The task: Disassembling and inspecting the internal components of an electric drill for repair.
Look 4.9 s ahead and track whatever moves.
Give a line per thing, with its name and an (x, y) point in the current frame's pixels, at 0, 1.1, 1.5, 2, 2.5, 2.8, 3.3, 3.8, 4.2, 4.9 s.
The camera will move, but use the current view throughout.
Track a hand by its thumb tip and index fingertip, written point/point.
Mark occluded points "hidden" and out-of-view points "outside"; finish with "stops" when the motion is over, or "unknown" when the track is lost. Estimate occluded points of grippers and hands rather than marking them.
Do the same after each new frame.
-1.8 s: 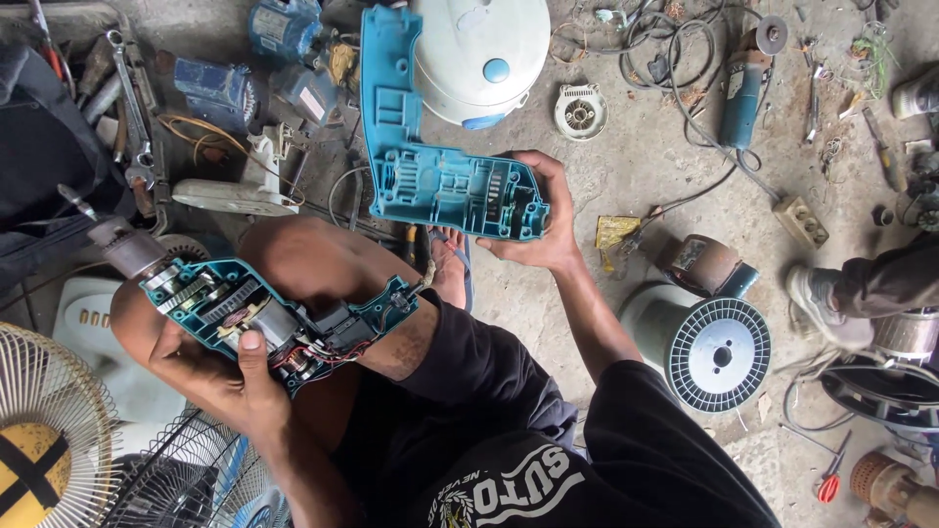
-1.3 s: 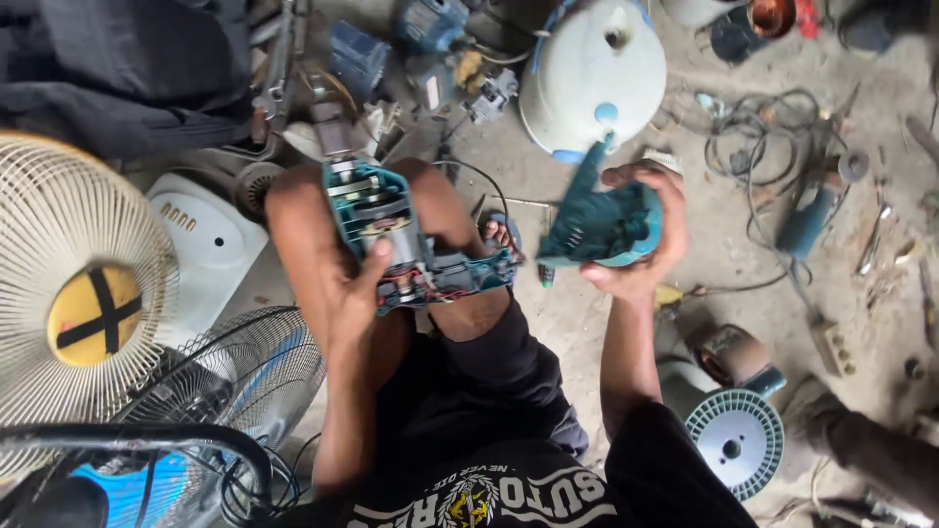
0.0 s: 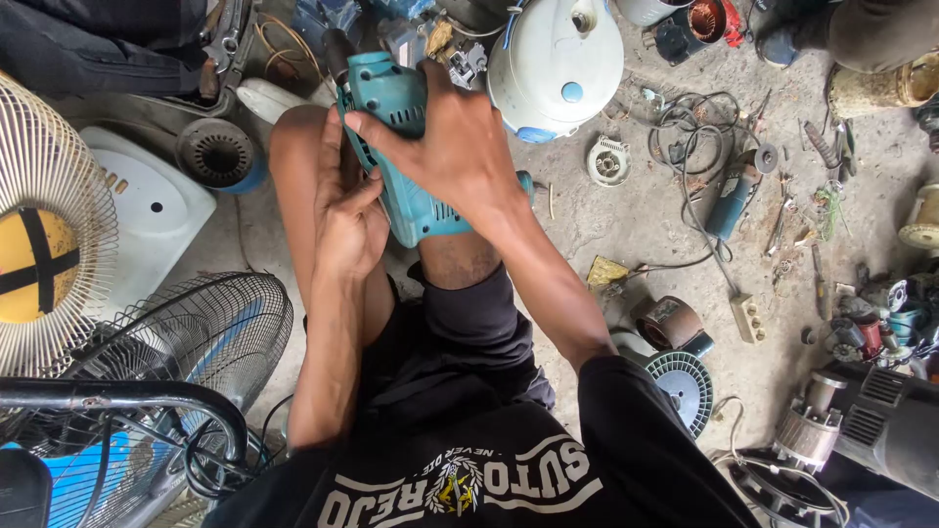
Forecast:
teal electric drill body with motor and chuck: (370, 154) (372, 158) (384, 155) (378, 164) (377, 171) (387, 186) (388, 185) (411, 186) (413, 154) (467, 183)
teal drill casing half: (411, 169) (408, 169) (409, 167) (404, 181) (380, 206) (390, 216) (393, 211) (423, 208) (419, 170) (480, 201)
left hand: (382, 178)/(336, 115) (384, 170)/(343, 109) (385, 181)/(345, 110) (408, 187)/(336, 119) (350, 220)/(321, 116) (361, 227)/(342, 141) (382, 229)/(369, 147) (412, 161)/(387, 141) (454, 177)/(389, 77) (449, 222)/(420, 95)
right hand: (356, 118)/(423, 63) (362, 123)/(415, 86) (386, 117)/(405, 79) (407, 108)/(396, 76) (493, 264)/(517, 169) (485, 279)/(513, 197) (493, 260)/(512, 216) (499, 248)/(505, 215) (478, 244)/(482, 187) (447, 245)/(449, 144)

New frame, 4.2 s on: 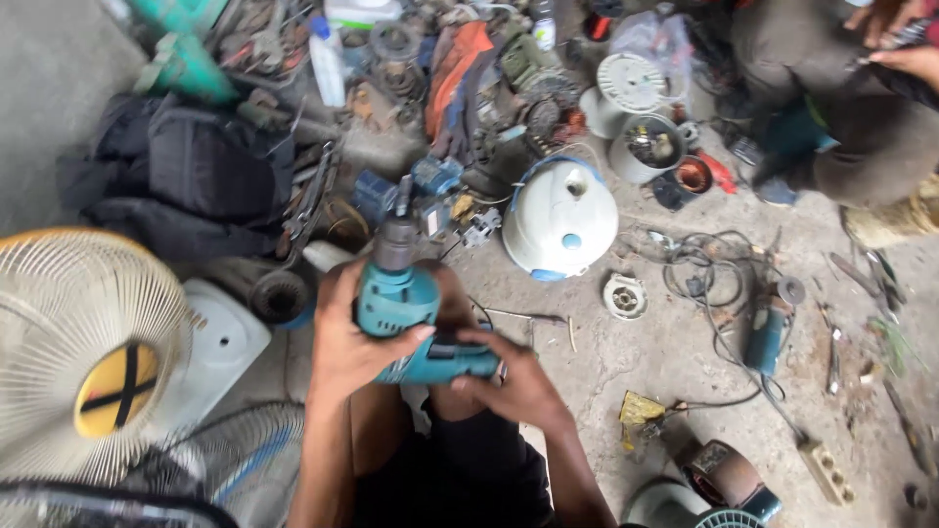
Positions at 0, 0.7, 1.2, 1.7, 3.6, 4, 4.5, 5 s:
teal electric drill body with motor and chuck: (399, 311) (423, 336) (519, 337) (489, 295) (510, 321) (452, 282) (442, 278) (446, 277)
teal drill casing half: (403, 323) (433, 349) (509, 313) (482, 270) (501, 329) (444, 288) (433, 281) (435, 282)
left hand: (426, 329)/(380, 262) (397, 367)/(382, 282) (476, 390)/(424, 324) (453, 372)/(409, 297) unknown
right hand: (455, 382)/(458, 334) (415, 383)/(420, 306) (492, 360)/(501, 304) (485, 319)/(487, 290) (533, 332)/(515, 287) (478, 282)/(495, 279) (460, 266)/(481, 286) (459, 267)/(482, 289)

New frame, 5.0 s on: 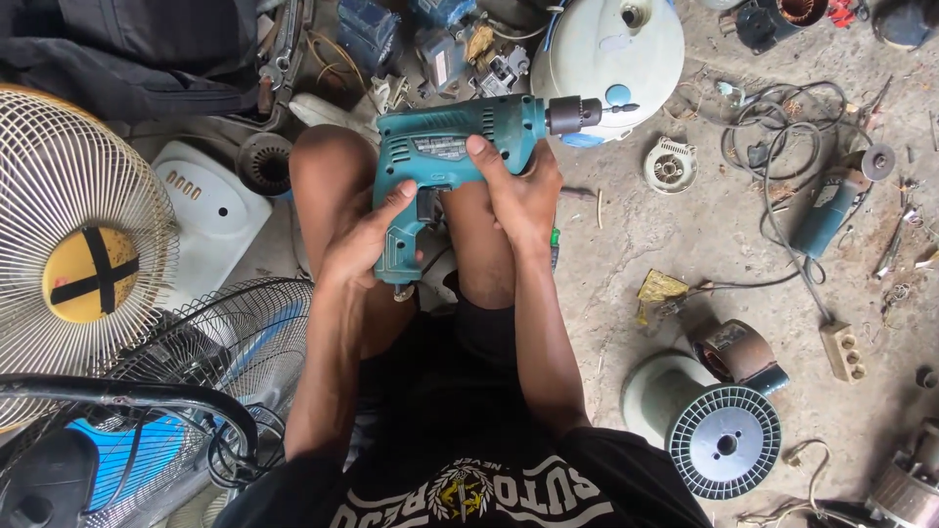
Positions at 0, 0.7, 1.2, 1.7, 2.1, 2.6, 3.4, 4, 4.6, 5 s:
teal electric drill body with motor and chuck: (452, 144) (463, 172) (487, 189) (495, 200) (488, 179) (492, 184) (380, 192) (344, 191) (347, 202) (332, 210)
teal drill casing half: (437, 151) (446, 184) (497, 205) (504, 214) (497, 198) (501, 200) (372, 208) (349, 205) (353, 209) (381, 196)
left hand: (416, 179)/(414, 194) (421, 169)/(401, 147) (473, 246)/(433, 179) (494, 262)/(439, 191) (474, 246)/(436, 211) (486, 247)/(442, 214) (338, 228)/(327, 211) (337, 253)/(294, 218) (288, 241)/(300, 213) (309, 244)/(307, 209)
right hand: (468, 132)/(499, 161) (464, 195)/(508, 157) (561, 177)/(520, 140) (567, 177)/(518, 148) (563, 159)/(529, 138) (573, 145)/(529, 135) (428, 185)/(480, 232) (380, 221)/(345, 151) (390, 227)/(362, 153) (418, 220)/(384, 132)

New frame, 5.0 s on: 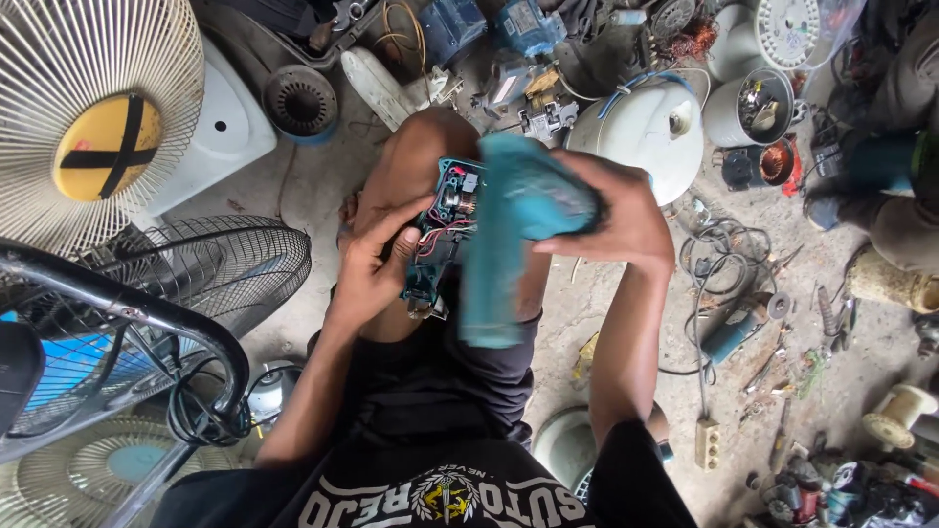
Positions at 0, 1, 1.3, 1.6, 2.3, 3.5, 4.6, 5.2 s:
teal electric drill body with motor and chuck: (458, 205) (492, 211) (488, 214) (450, 191) (466, 207) (456, 212) (514, 238) (498, 230)
teal drill casing half: (516, 213) (589, 197) (584, 198) (498, 210) (473, 220) (477, 218) (540, 248) (511, 245)
left hand: (418, 228)/(435, 196) (452, 234)/(439, 210) (447, 235)/(434, 217) (440, 235)/(438, 218) (423, 247)/(426, 220) (425, 255)/(419, 218) (500, 336)/(476, 232) (487, 290)/(477, 240)
right hand: (542, 248)/(550, 160) (559, 240)/(579, 155) (557, 240)/(577, 151) (518, 235)/(551, 157) (505, 239)/(506, 169) (502, 224)/(513, 168) (583, 209)/(569, 194) (545, 201)/(506, 211)

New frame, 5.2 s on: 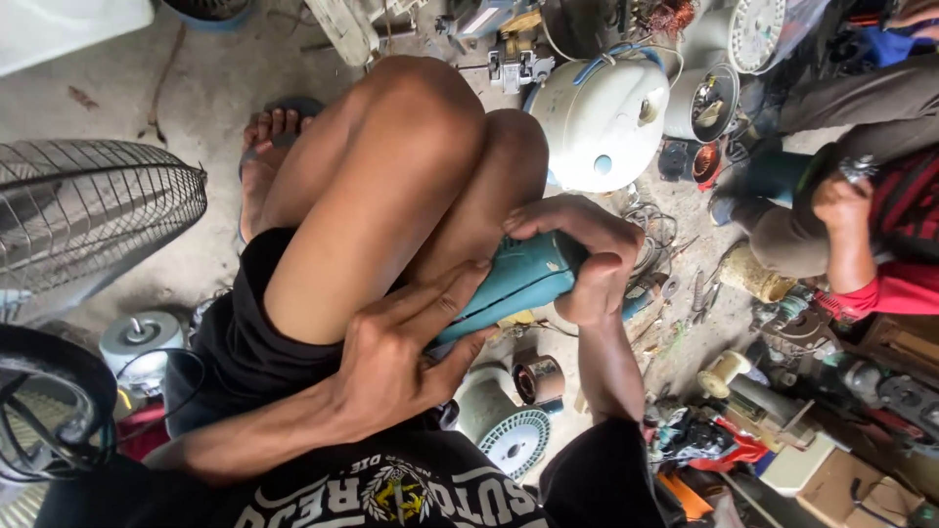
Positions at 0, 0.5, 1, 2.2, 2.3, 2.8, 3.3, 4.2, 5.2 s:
teal electric drill body with motor and chuck: (514, 267) (501, 272) (487, 254) (474, 222) (433, 250) (481, 225) (481, 219) (489, 208) (485, 207)
teal drill casing half: (528, 290) (516, 292) (500, 276) (494, 236) (506, 235) (704, 186) (702, 203) (729, 216) (728, 220)
left hand: (483, 332)/(480, 269) (476, 328)/(470, 266) (458, 297)/(460, 248) (425, 231)/(439, 230) (425, 240)/(443, 230) (387, 235)/(392, 238) (392, 219)/(404, 198) (410, 215)/(412, 173) (432, 196)/(456, 169)
right hand: (613, 274)/(518, 234) (579, 238)/(514, 231) (562, 229)/(501, 220) (499, 258)/(547, 187) (522, 264)/(572, 182) (679, 248)/(647, 184) (684, 258)/(645, 195) (697, 284)/(670, 198) (695, 287)/(667, 200)

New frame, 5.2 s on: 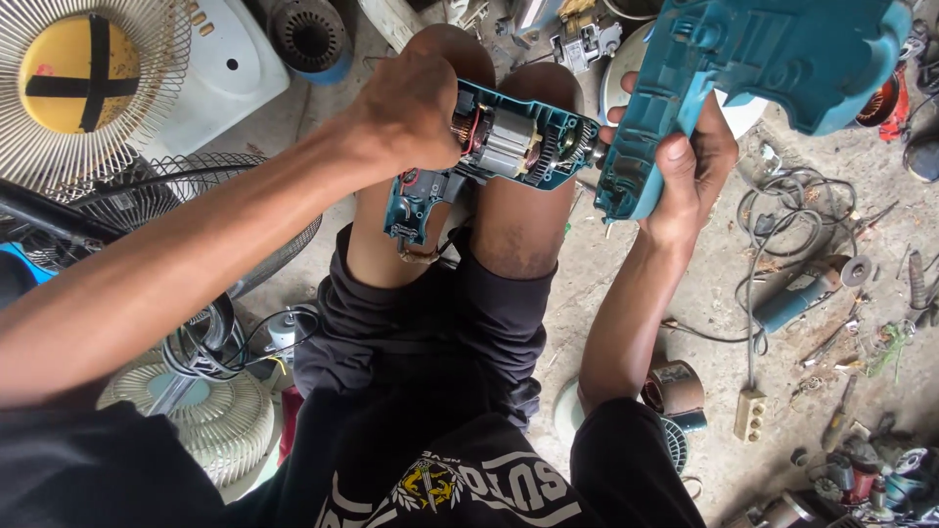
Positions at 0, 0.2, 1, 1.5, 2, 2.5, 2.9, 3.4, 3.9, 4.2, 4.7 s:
teal electric drill body with motor and chuck: (496, 142) (498, 142) (501, 141) (500, 136) (482, 128) (476, 126) (474, 126) (472, 138) (454, 130) (424, 127) (450, 133)
teal drill casing half: (712, 66) (708, 69) (705, 65) (701, 58) (672, 46) (659, 38) (667, 41) (645, 52) (536, 137) (440, 145) (453, 148)
left hand: (442, 137)/(463, 111) (420, 146)/(435, 112) (404, 144)/(417, 121) (411, 154)/(431, 123) (414, 131)/(420, 110) (413, 134)/(414, 116) (411, 126)/(413, 118) (447, 181)/(412, 135) (421, 190)/(408, 128) (373, 196)/(405, 146) (425, 169)/(416, 139)
right hand: (671, 144)/(656, 75) (674, 145)/(657, 75) (671, 133)/(651, 72) (671, 127)/(647, 73) (644, 114)/(624, 59) (642, 109)/(620, 58) (644, 112)/(618, 67) (625, 126)/(613, 68) (544, 178)/(576, 44) (460, 175)/(459, 67) (470, 175)/(447, 82)

